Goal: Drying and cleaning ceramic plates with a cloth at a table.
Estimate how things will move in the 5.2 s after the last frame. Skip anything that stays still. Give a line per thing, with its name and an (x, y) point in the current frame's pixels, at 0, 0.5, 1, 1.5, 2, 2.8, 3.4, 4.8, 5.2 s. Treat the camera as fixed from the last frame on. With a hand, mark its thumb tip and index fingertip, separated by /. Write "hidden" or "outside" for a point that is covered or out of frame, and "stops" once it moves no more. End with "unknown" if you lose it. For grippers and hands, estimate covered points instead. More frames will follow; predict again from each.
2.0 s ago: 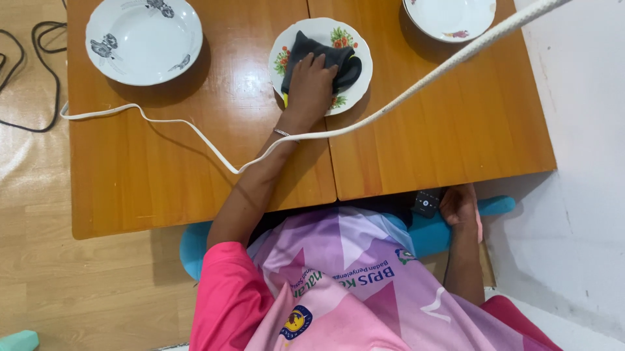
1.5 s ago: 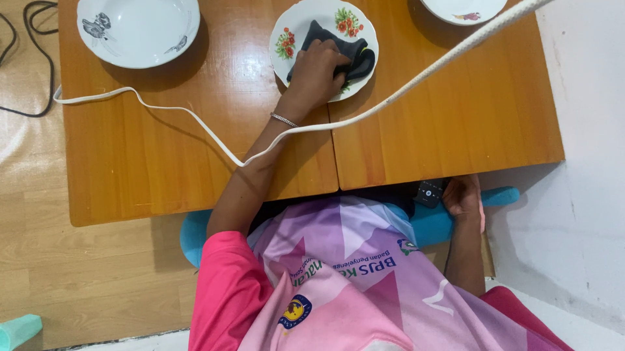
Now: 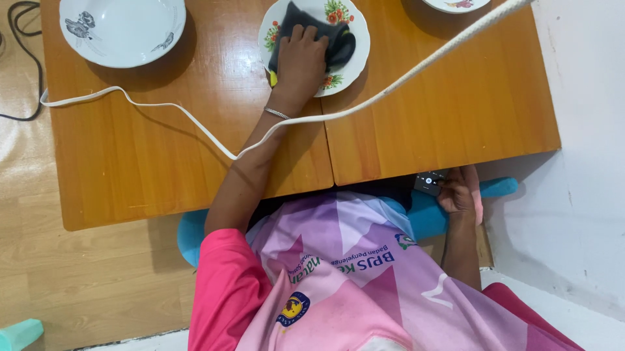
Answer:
dark grey and yellow cloth: (312, 42) (322, 48) (325, 48) (317, 40) (324, 48) (314, 39) (323, 57) (317, 52) (321, 52)
left hand: (318, 56)/(322, 46) (324, 70)/(333, 56) (331, 69)/(338, 49) (325, 62)/(333, 44) (330, 70)/(338, 54) (323, 59)/(324, 41) (330, 76)/(331, 67) (323, 63)/(319, 47) (324, 66)/(332, 33)
right hand: (445, 185)/(460, 150) (443, 183)/(451, 151) (440, 184)/(451, 150) (445, 186)/(455, 151) (440, 184)/(451, 149) (439, 184)/(449, 151) (438, 185)/(451, 149) (439, 185)/(454, 151) (463, 167)/(459, 149)

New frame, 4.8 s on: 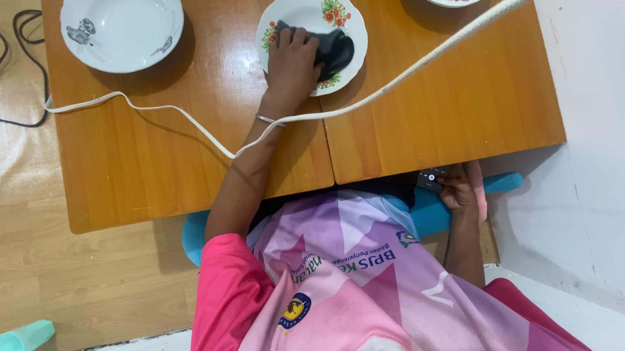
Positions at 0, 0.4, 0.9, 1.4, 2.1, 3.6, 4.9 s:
white plate with red-orange flowers: (311, 42) (311, 42) (311, 42) (317, 58) (302, 57) (315, 56) (282, 36)
dark grey and yellow cloth: (312, 53) (317, 52) (316, 82) (320, 89) (316, 85) (330, 29) (290, 91)
left hand: (318, 64)/(314, 48) (319, 67)/(326, 33) (311, 61)/(317, 48) (293, 72)/(270, 38) (248, 43)/(278, 34) (303, 66)/(295, 56) (237, 36)/(248, 39)
right hand: (442, 181)/(457, 147) (466, 162)/(462, 144) (475, 128)/(466, 119) (482, 155)/(488, 152) (315, 142)/(297, 112) (296, 60)/outside (280, 110)/(269, 73)

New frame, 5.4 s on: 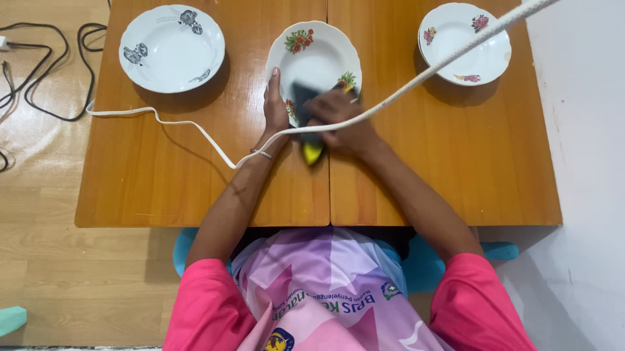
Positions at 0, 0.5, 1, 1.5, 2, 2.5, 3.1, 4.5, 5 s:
white plate with red-orange flowers: (313, 75) (316, 77) (315, 77) (315, 76) (316, 77) (336, 92) (341, 94) stops
dark grey and yellow cloth: (317, 117) (340, 94) (341, 103) (312, 113) (317, 111) (317, 107) (332, 85) (327, 88) (351, 73)
left hand: (272, 70)/(286, 66) (275, 68)/(294, 62) (271, 68)/(290, 61) (270, 67)/(291, 62) (269, 65)/(289, 60) (286, 73)/(310, 70) (318, 95)/(314, 91) (325, 101)/(319, 94) (330, 108)/(321, 96)
right hand: (312, 122)/(314, 101) (338, 104)/(337, 90) (342, 112)/(341, 96) (313, 124)/(318, 90) (312, 149)/(300, 103) (315, 128)/(303, 90) (312, 115)/(306, 79) (318, 107)/(317, 75) (331, 94)/(335, 59)

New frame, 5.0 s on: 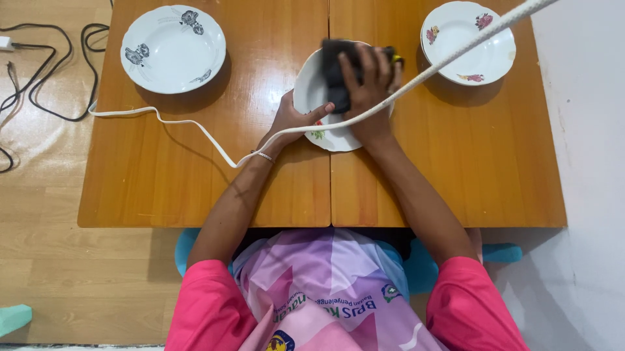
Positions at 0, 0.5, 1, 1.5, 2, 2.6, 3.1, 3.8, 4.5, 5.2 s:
white plate with red-orange flowers: (343, 96) (342, 95) (343, 95) (345, 94) (344, 92) (344, 93) (343, 94) (345, 93) (338, 80) (339, 81)
dark grey and yellow cloth: (353, 72) (354, 70) (354, 68) (348, 79) (354, 96) (352, 109) (363, 102) (364, 109) (346, 113) (331, 125)
left hand: (332, 108)/(323, 95) (334, 107)/(324, 93) (334, 108)/(325, 95) (334, 107)/(325, 96) (331, 98)/(323, 90) (328, 97)/(322, 92) (328, 97)/(320, 96) (315, 84)/(316, 81) (307, 78)/(304, 75) (316, 80)/(307, 73)
right hand: (333, 93)/(338, 58) (333, 96)/(345, 55) (346, 87)/(353, 48) (342, 97)/(348, 61) (353, 120)/(366, 71) (351, 127)/(361, 94) (359, 121)/(368, 90) (360, 122)/(372, 100) (347, 127)/(360, 99) (335, 140)/(334, 119)

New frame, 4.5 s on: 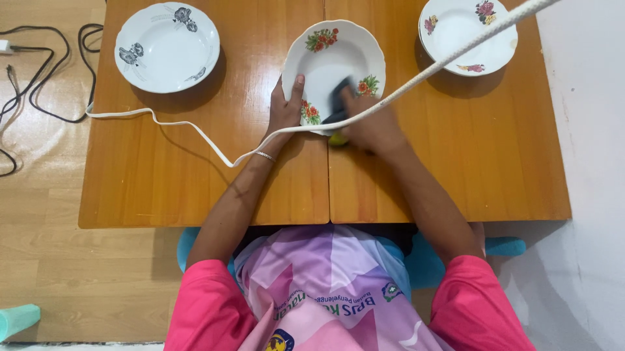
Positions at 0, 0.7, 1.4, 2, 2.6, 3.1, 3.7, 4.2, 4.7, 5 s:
white plate with red-orange flowers: (334, 77) (335, 78) (335, 76) (336, 78) (333, 79) (329, 81) (327, 81) (322, 81) (327, 79) (332, 78)
dark grey and yellow cloth: (343, 110) (327, 123) (320, 127) (328, 119) (341, 108) (357, 94) (355, 91) (320, 116) (317, 116) (350, 93)
left hand: (302, 76)/(300, 73) (311, 78)/(303, 71) (313, 86)/(305, 69) (315, 81)/(302, 65) (306, 80)/(300, 66) (301, 75)/(295, 68) (296, 82)/(291, 64) (286, 74)/(287, 66) (293, 76)/(293, 61) (301, 75)/(298, 63)
right hand: (344, 124)/(356, 96) (332, 138)/(330, 116) (326, 139)/(318, 118) (335, 135)/(331, 108) (342, 128)/(340, 97) (351, 112)/(360, 87) (352, 114)/(359, 89) (325, 135)/(322, 110) (324, 132)/(320, 104) (336, 116)/(354, 90)

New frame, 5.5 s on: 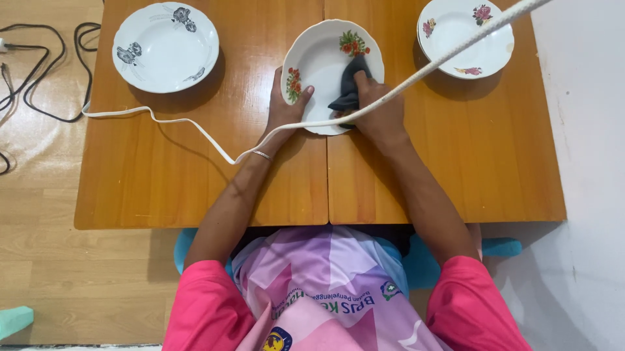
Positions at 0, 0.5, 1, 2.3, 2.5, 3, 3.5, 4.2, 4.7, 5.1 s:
white plate with red-orange flowers: (332, 77) (333, 78) (333, 80) (325, 78) (328, 76) (319, 82) (320, 81) (317, 81) (318, 68) (314, 76)
dark grey and yellow cloth: (353, 89) (349, 91) (350, 93) (357, 82) (333, 104) (346, 88) (345, 88) (344, 83) (343, 84) (334, 91)
left hand: (314, 88)/(298, 69) (316, 91)/(298, 72) (308, 85)/(304, 88) (303, 83)/(296, 69) (292, 68)/(295, 73) (297, 73)/(295, 70) (289, 73)/(294, 73) (270, 66)/(279, 58) (282, 75)/(293, 72) (283, 74)/(289, 70)
right hand: (340, 114)/(357, 88) (346, 115)/(355, 88) (345, 119)/(355, 88) (359, 105)/(360, 82) (336, 117)/(337, 97) (343, 104)/(347, 87) (343, 104)/(348, 85) (346, 101)/(343, 79) (347, 104)/(344, 80) (340, 108)/(332, 87)

